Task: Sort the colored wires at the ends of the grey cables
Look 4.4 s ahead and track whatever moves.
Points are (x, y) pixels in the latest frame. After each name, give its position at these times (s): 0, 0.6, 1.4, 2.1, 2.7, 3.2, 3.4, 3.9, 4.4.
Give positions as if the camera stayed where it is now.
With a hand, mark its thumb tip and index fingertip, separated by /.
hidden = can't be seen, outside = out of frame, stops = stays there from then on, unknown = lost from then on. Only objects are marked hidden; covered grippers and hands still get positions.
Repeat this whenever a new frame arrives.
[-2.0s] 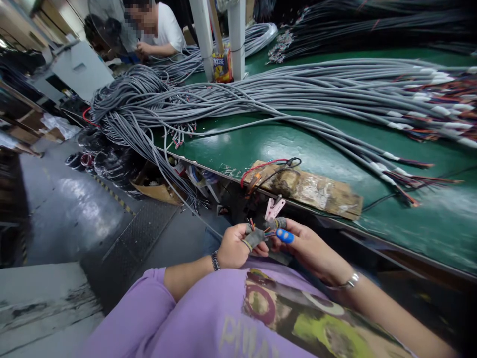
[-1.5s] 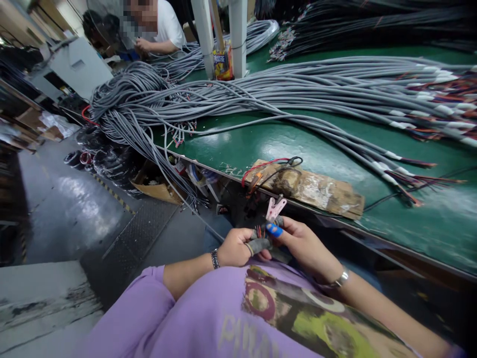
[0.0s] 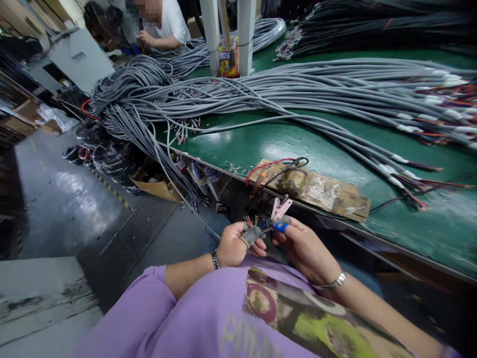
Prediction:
grey cable with colored wire ends: (252, 227) (257, 230) (261, 227) (266, 224) (267, 231) (264, 224) (264, 224) (262, 228) (261, 224)
left hand: (262, 229)/(259, 239) (275, 234)/(265, 245) (272, 231)/(267, 241) (281, 227)/(273, 238) (281, 238)/(273, 250) (275, 228)/(273, 238) (275, 228)/(272, 238) (273, 234)/(270, 243) (272, 226)/(272, 234)
right hand: (273, 223)/(278, 229) (266, 226)/(265, 228) (292, 204)/(272, 214) (289, 198)/(278, 211) (287, 200)/(275, 213) unknown

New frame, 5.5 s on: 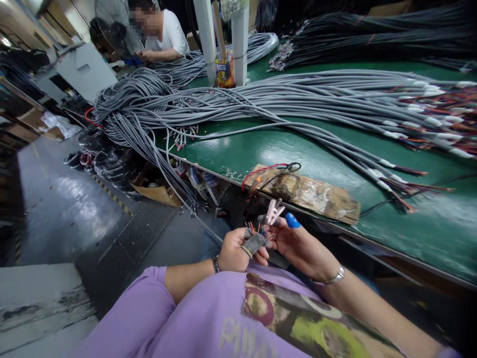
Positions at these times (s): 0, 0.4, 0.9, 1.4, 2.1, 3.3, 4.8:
left hand: (267, 237)/(262, 245) (275, 247)/(264, 251) (266, 239)/(259, 250) (266, 238)/(260, 248) (267, 230)/(266, 240) (264, 234)/(261, 245) (269, 237)/(263, 246)
right hand: (285, 216)/(267, 226) (264, 239)/(265, 237) (266, 229)/(269, 235) (261, 229)/(260, 229) (277, 206)/(270, 223) (286, 208)/(267, 219) (272, 228)/(262, 230)

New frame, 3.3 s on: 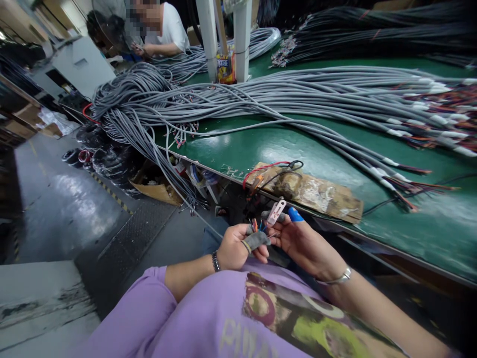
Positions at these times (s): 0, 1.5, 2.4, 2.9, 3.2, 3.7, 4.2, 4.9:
left hand: (267, 233)/(263, 244) (271, 236)/(265, 245) (273, 242)/(262, 248) (271, 240)/(261, 249) (273, 241)/(262, 249) (270, 241)/(261, 249) (272, 241)/(262, 248) (265, 235)/(260, 243)
right hand: (289, 207)/(269, 218) (274, 227)/(264, 229) (266, 229)/(264, 232) (264, 236)/(266, 238) (262, 236)/(266, 235) (272, 222)/(268, 223) (264, 233)/(265, 224) (287, 207)/(276, 217)

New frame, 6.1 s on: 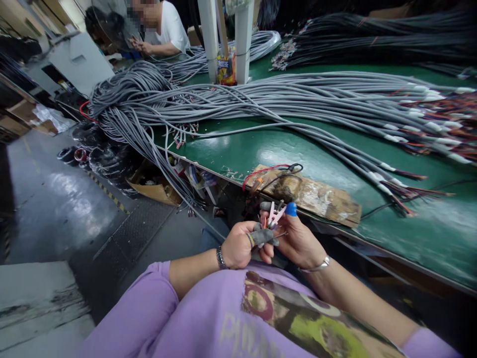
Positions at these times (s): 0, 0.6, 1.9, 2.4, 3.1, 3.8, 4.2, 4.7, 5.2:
grey cable with colored wire ends: (263, 226) (263, 231) (261, 228) (260, 232) (262, 228) (258, 233) (264, 246) (254, 232) (254, 234)
left hand: (276, 231)/(271, 241) (275, 238)/(270, 248) (273, 232)/(268, 241) (272, 237)/(268, 245) (275, 233)/(270, 241) (272, 239)/(266, 247) (285, 261)/(268, 261) (268, 236)/(264, 246) (269, 243)/(262, 252)
right hand: (284, 205)/(261, 218) (292, 205)/(266, 213) (289, 204)/(269, 211) (296, 212)/(274, 218) (282, 206)/(270, 213) (292, 219)/(268, 226) (268, 245)/(271, 248) (269, 238)/(269, 237) (267, 230)/(269, 238)

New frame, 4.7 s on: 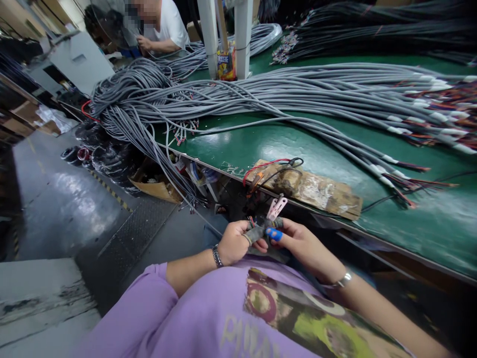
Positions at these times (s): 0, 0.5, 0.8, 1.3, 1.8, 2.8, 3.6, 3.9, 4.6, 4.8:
right hand: (268, 231)/(269, 231) (267, 223)/(269, 232) (262, 227)/(264, 229) (268, 226)/(271, 228) (259, 230)/(262, 232) (285, 198)/(267, 209) (292, 200)/(270, 212) (280, 207)/(271, 214) unknown

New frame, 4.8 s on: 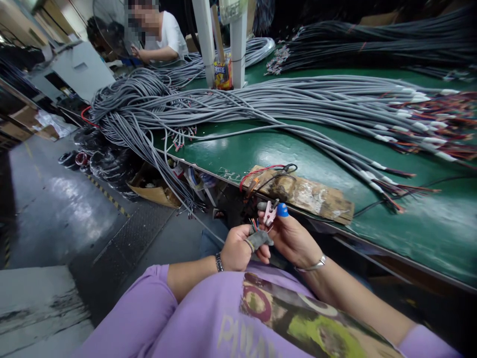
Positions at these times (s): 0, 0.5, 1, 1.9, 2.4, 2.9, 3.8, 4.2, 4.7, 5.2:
grey cable with colored wire ends: (256, 229) (254, 228) (254, 229) (252, 230) (254, 231) (257, 226) (254, 230) (252, 229) (241, 220) (251, 167)
left hand: (270, 233)/(266, 243) (266, 231)/(265, 242) (266, 232)/(264, 241) (266, 233)/(262, 241) (267, 234)/(266, 244) (270, 230)/(267, 240) (268, 235)/(266, 244) (266, 233)/(262, 242) (256, 218)/(251, 217) (266, 166)/(265, 159)
right hand: (276, 203)/(264, 209) (289, 202)/(264, 211) (277, 209)/(264, 212) (285, 206)/(265, 215) (284, 207)/(267, 216) (279, 201)/(264, 207) (287, 210)/(270, 220) (281, 212)/(271, 220) (295, 225)/(284, 230) (334, 187)/(320, 188)

